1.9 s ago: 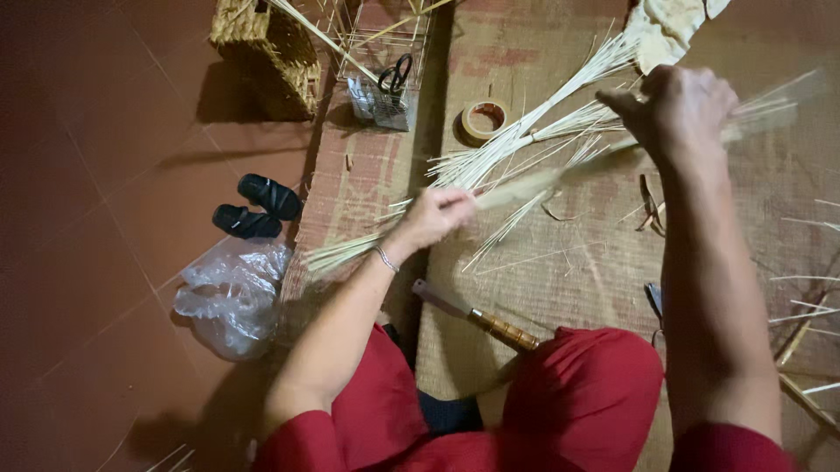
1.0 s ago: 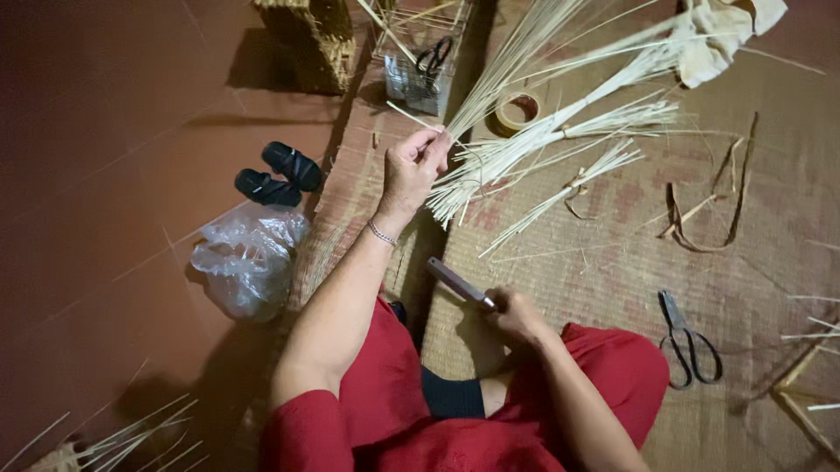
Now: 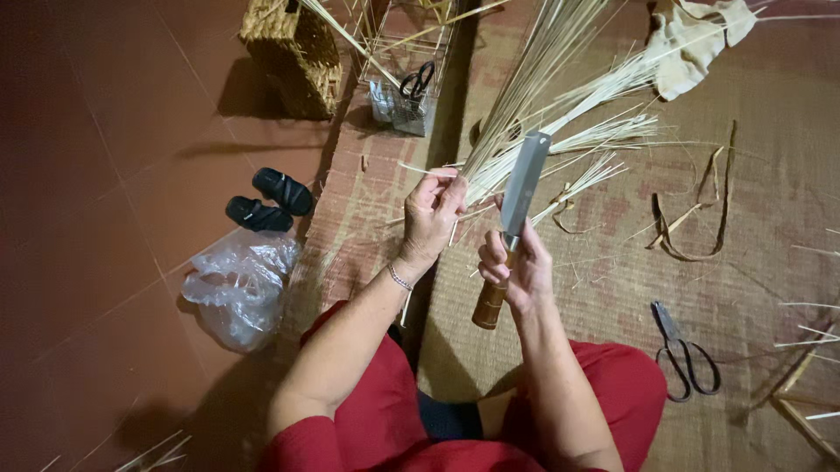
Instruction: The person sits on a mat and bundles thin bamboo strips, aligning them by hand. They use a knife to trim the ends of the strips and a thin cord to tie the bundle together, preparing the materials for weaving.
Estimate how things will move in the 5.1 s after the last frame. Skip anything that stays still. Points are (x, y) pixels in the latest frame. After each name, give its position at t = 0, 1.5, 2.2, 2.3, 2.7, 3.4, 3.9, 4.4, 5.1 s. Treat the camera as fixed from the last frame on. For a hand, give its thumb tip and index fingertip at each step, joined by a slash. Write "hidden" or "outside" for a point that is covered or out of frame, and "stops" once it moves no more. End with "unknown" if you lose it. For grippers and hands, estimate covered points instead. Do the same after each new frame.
long bundle of bamboo strips: (486, 144) (503, 170) (534, 232) (535, 233) (527, 221) (537, 232) stops
knife with wooden handle: (509, 236) (562, 269) (630, 256) stops
left hand: (462, 181)/(461, 176) (474, 191)/(477, 195) (508, 234)/(508, 233) (504, 243)/(507, 236) (504, 229)/(504, 233) (519, 238)/(515, 238) (515, 238)/(516, 234) (513, 248)/(523, 229) (504, 237)/(499, 235)
right hand: (529, 217)/(497, 205) (558, 256)/(582, 239) (517, 249)/(514, 254) (522, 247)/(518, 251) (519, 245)/(515, 243) (526, 248)/(525, 236) (532, 247)/(531, 237) stops

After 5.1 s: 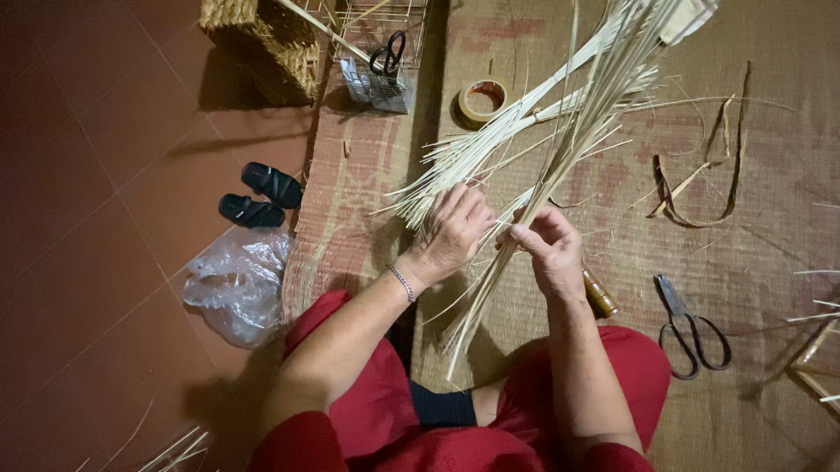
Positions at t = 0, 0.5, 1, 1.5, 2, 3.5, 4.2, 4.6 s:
long bundle of bamboo strips: (528, 215) (530, 216) (524, 217) (522, 212) (515, 215) (513, 217) (549, 206) (604, 212)
left hand: (488, 221)/(483, 219) (501, 244)/(500, 247) (492, 242)/(490, 243) (483, 215)/(483, 221) (486, 210)/(480, 216) (485, 225)/(476, 228) (496, 269)/(485, 232) (461, 276)/(456, 265)
right hand: (517, 229)/(520, 216) (519, 228)/(523, 214) (513, 231)/(515, 218) (514, 230)/(510, 217) (509, 233)/(505, 220) (510, 232)/(506, 216) (541, 217)/(538, 202) (622, 209)/(630, 189)

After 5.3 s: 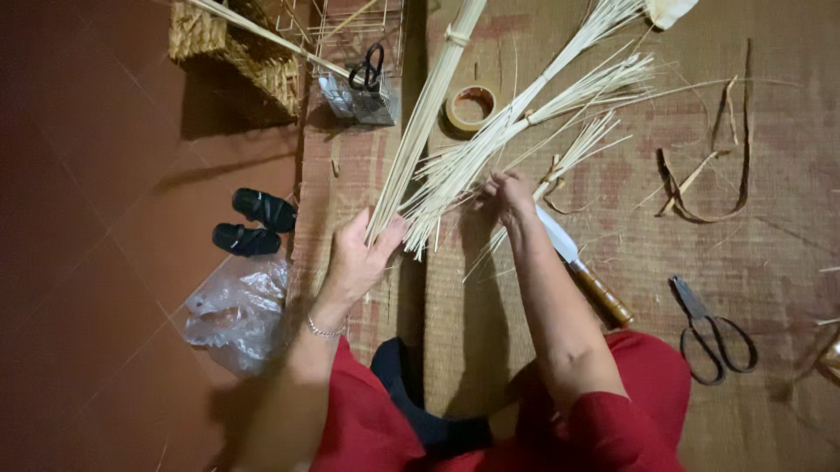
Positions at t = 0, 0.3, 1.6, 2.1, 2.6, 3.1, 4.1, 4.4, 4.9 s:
long bundle of bamboo strips: (455, 38) (455, 34) (531, 139) stops
a few loose bamboo strips: (514, 165) (527, 177) (611, 201) (585, 215) (577, 209) (533, 143) (586, 208) (589, 208) (575, 211)
left hand: (401, 225)/(400, 220) (396, 216)/(395, 213) (502, 224)/(501, 214) (490, 250)/(492, 264) (499, 271)/(502, 281) (459, 228)/(474, 219) (459, 260)/(462, 262) (453, 249)/(454, 236) (453, 254)/(459, 252)
right hand: (492, 170)/(495, 172) (518, 176)/(513, 174) (600, 212)/(601, 191) (586, 226)/(579, 196) (575, 217)/(574, 204) (683, 206)/(704, 201) (583, 207)/(575, 203) (546, 219)/(537, 218) (503, 231)/(496, 230)

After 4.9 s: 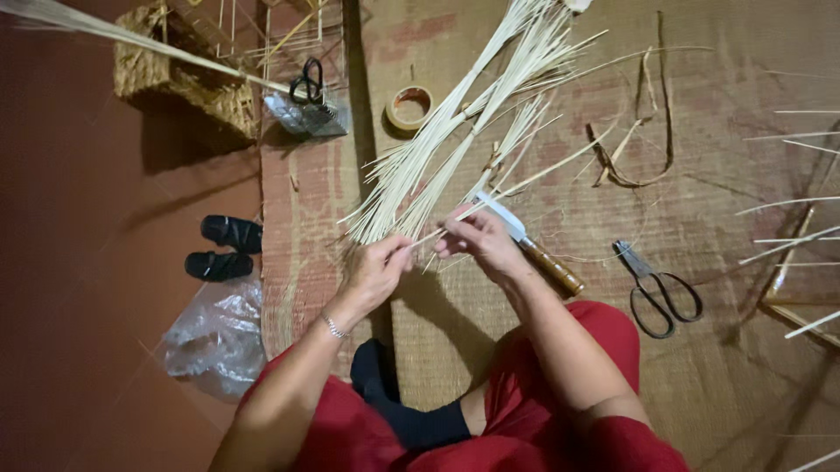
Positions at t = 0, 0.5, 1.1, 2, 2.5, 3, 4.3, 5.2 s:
thick tied bundle of pale bamboo strips: (475, 71) (475, 71) (475, 71) (473, 65) (465, 39) (411, 126) (292, 268) (313, 261)
a few loose bamboo strips: (512, 191) (508, 191) (491, 177) (558, 120) (571, 106) (610, 140) (473, 238) (476, 158)
left hand: (407, 247)/(413, 245) (397, 276)/(396, 280) (421, 266)/(422, 274) (460, 115)/(451, 109) (462, 66)/(451, 64) (424, 144)/(438, 140) (337, 242)/(358, 228) (362, 231)/(374, 255)
right hand: (451, 220)/(446, 220) (474, 214)/(471, 199) (458, 227)/(450, 230) (485, 209)/(486, 213) (495, 201)/(493, 205) (519, 199)/(515, 196) (356, 247)/(351, 234) (389, 213)/(386, 205)

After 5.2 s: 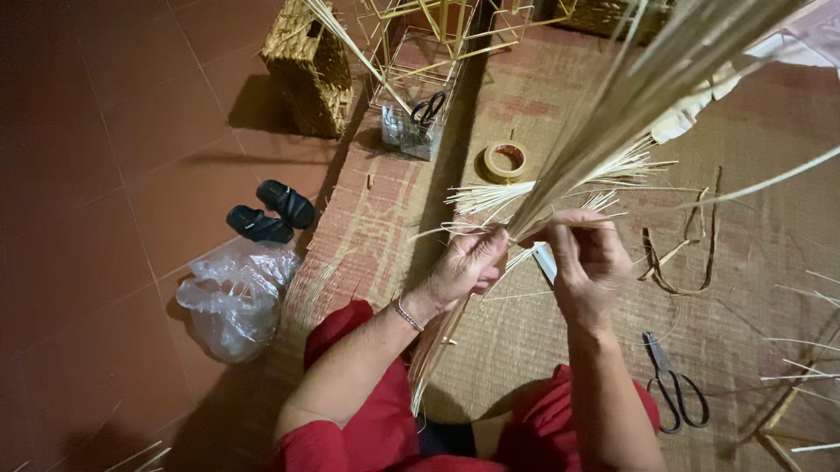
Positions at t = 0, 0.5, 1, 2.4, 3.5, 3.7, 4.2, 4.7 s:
a few loose bamboo strips: (663, 210) (652, 291) (648, 291) (656, 228) (643, 289) (643, 278) (648, 240) (641, 274)
left hand: (502, 235)/(498, 259) (498, 235)/(508, 248) (499, 236)/(507, 251) (498, 237)/(509, 250) (496, 234)/(516, 265) (499, 236)/(519, 269) (494, 231)/(508, 257) (492, 231)/(503, 264)
right hand: (559, 226)/(558, 219) (570, 248)/(575, 242) (549, 245)/(558, 236) (549, 233)/(550, 229) (535, 240)/(536, 240) (534, 238)/(533, 238) (553, 233)/(552, 229) (538, 238)/(541, 235)

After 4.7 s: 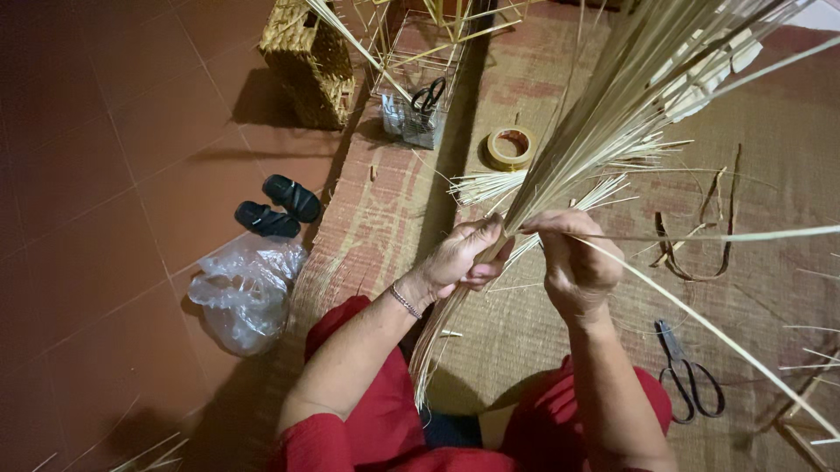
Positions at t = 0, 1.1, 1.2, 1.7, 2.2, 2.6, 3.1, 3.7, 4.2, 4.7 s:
a few loose bamboo strips: (650, 262) (666, 254) (667, 261) (661, 264) (658, 280) (648, 275) (668, 240) (667, 214) (665, 264) (659, 155)
left hand: (494, 220)/(507, 254) (507, 230)/(517, 246) (509, 233)/(517, 250) (510, 234)/(519, 251) (505, 233)/(510, 246) (506, 233)/(514, 247) (505, 234)/(512, 249) (501, 228)/(514, 242) (504, 237)/(514, 246) (500, 231)/(513, 241)
right hand: (541, 226)/(544, 224) (568, 225)/(573, 220) (570, 227)/(572, 222) (550, 226)/(553, 225) (559, 233)/(562, 231) (547, 223)/(546, 224) (541, 222)/(537, 221) (534, 217)/(530, 213) (549, 228)/(554, 225) (537, 225)/(534, 219)

